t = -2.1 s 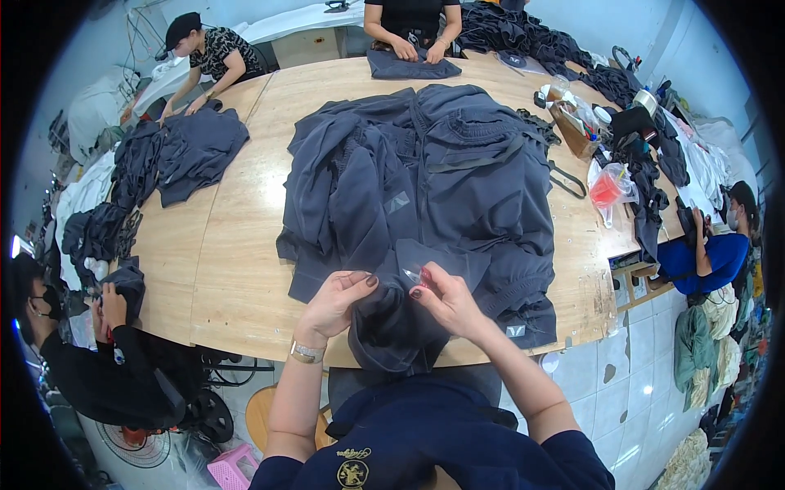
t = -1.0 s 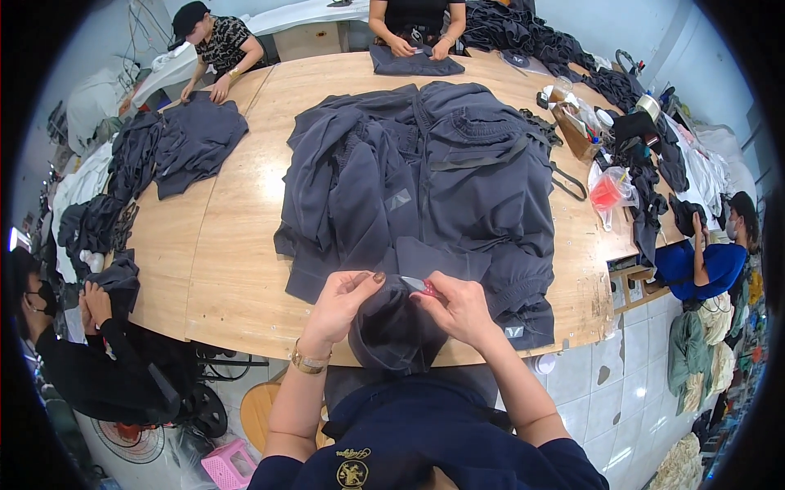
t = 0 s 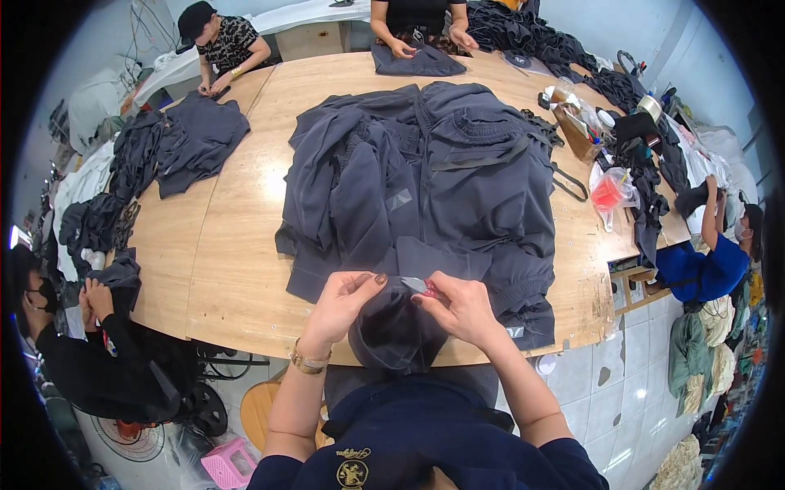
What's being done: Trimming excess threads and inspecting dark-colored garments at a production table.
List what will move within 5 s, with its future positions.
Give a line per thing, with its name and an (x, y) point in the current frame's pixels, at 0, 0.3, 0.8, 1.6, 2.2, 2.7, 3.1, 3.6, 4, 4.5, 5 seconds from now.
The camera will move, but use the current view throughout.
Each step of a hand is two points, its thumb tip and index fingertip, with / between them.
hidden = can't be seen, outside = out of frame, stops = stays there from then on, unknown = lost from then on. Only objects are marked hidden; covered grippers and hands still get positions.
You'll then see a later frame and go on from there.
red-handled thread snips: (424, 288) (421, 294) (426, 283) (416, 292) (412, 295) (433, 269) (447, 259) (416, 294) (412, 300) (422, 292) (423, 282)
left hand: (381, 278)/(389, 289) (381, 278)/(389, 289) (382, 280)/(389, 289) (378, 276)/(385, 286) (373, 276)/(384, 280) (376, 288)/(382, 281) (385, 312)/(394, 288) (383, 301)/(392, 273) (387, 304)/(397, 276) (387, 305)/(397, 277) (383, 294)/(391, 271)
right hand: (415, 299)/(438, 293) (414, 307)/(434, 299) (414, 299)/(436, 293) (410, 304)/(434, 297) (402, 305)/(421, 297) (406, 296)/(421, 288) (415, 287)/(434, 278) (407, 309)/(431, 301) (405, 313)/(430, 305) (411, 309)/(437, 301) (407, 297)/(424, 286)

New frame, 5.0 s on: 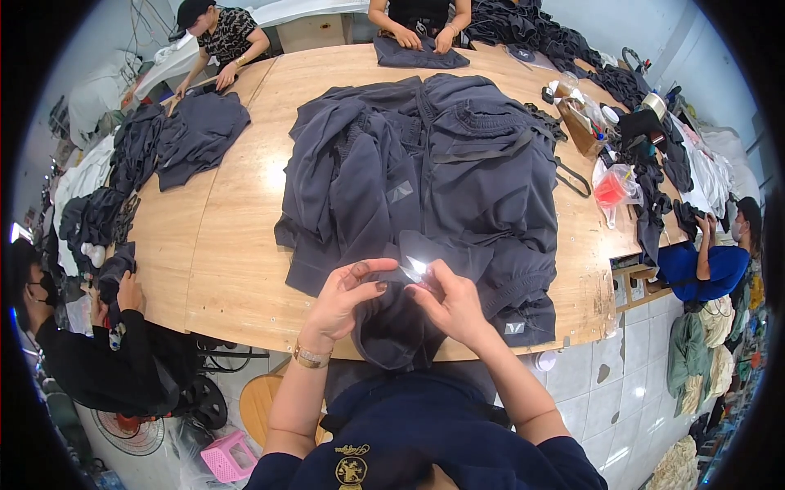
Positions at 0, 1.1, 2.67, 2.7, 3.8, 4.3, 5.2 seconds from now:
red-handled thread snips: (423, 276) (426, 277) (417, 290) stops
left hand: (383, 288)/(391, 265) (394, 295)/(396, 284) stops
right hand: (408, 291)/(424, 280) (408, 287)/(409, 289) (415, 304)/(437, 287) (415, 304)/(437, 287) (418, 303)/(442, 292) stops

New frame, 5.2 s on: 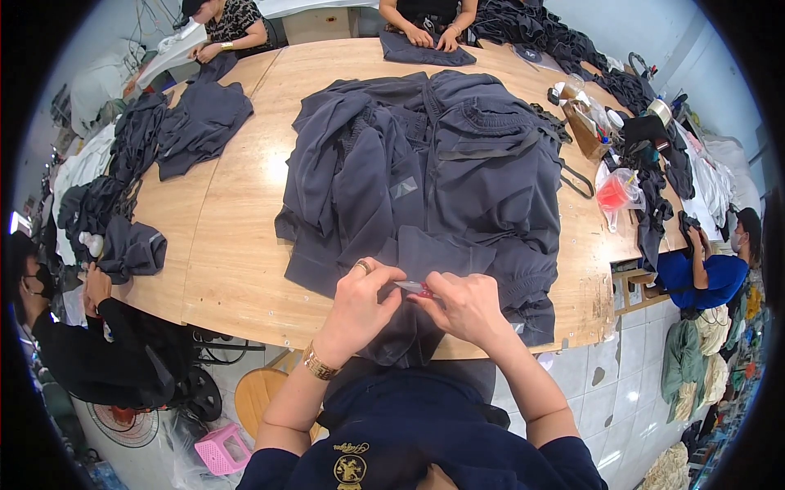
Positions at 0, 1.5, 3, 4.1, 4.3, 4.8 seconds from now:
dark gray shorts: (407, 314) (405, 308) (403, 281) stops
red-handled thread snips: (420, 290) (430, 266) (446, 292) (406, 305) (406, 305) (418, 297)
left hand: (394, 289)/(399, 276) (392, 284)/(388, 258) (365, 293)/(367, 275) (374, 301)/(353, 275) stops
right hand: (416, 300)/(441, 294) (410, 285)/(425, 280) (421, 288)/(435, 279) (400, 318)/(423, 310) (400, 316)/(425, 309) (403, 307)/(419, 298)

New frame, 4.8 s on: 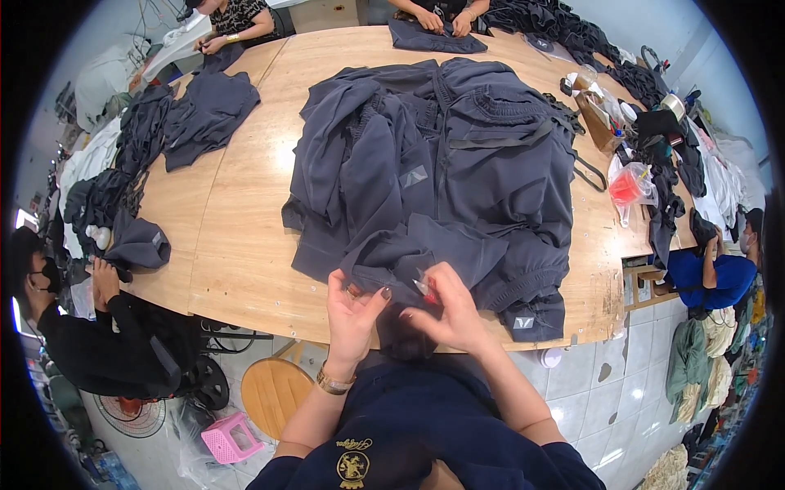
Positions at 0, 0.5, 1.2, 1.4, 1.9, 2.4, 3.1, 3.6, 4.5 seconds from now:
dark gray shorts: (407, 269) (423, 282) (415, 282) (419, 283) (418, 281) (416, 283) (408, 273) (406, 273) (398, 278)
red-handled thread snips: (427, 290) (461, 262) (454, 257) (496, 269) (485, 254) (469, 254) (480, 277) (503, 232) (529, 256)
left hand: (386, 293)/(363, 267) (402, 281)/(404, 249) (388, 257)/(387, 267) (380, 255)/(382, 266) (381, 257)/(382, 266) (369, 244)/(369, 254) (404, 326)/(388, 302) (377, 316)/(374, 298) (304, 323)/(305, 297)
right hand: (412, 300)/(428, 291) (438, 301)/(453, 289) (422, 281)/(445, 278) (455, 308)/(479, 292) (446, 280)/(469, 279) (434, 273)/(460, 259) (450, 286)/(477, 273) (459, 253)/(478, 249) (497, 263)/(509, 260)

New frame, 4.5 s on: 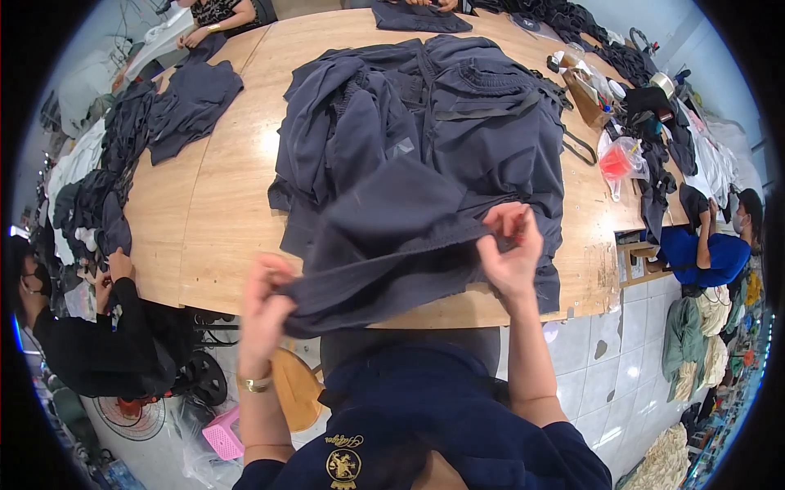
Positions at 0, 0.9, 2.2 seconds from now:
dark gray shorts: (386, 251) (374, 252) (156, 225)
red-handled thread snips: (521, 223) (461, 196) (515, 245)
left hand: (291, 303)/(290, 275) (325, 244)/(304, 243) (213, 185)/(192, 170)
right hand: (489, 231)/(501, 227) (436, 212)/(456, 205) (504, 240)/(522, 245)

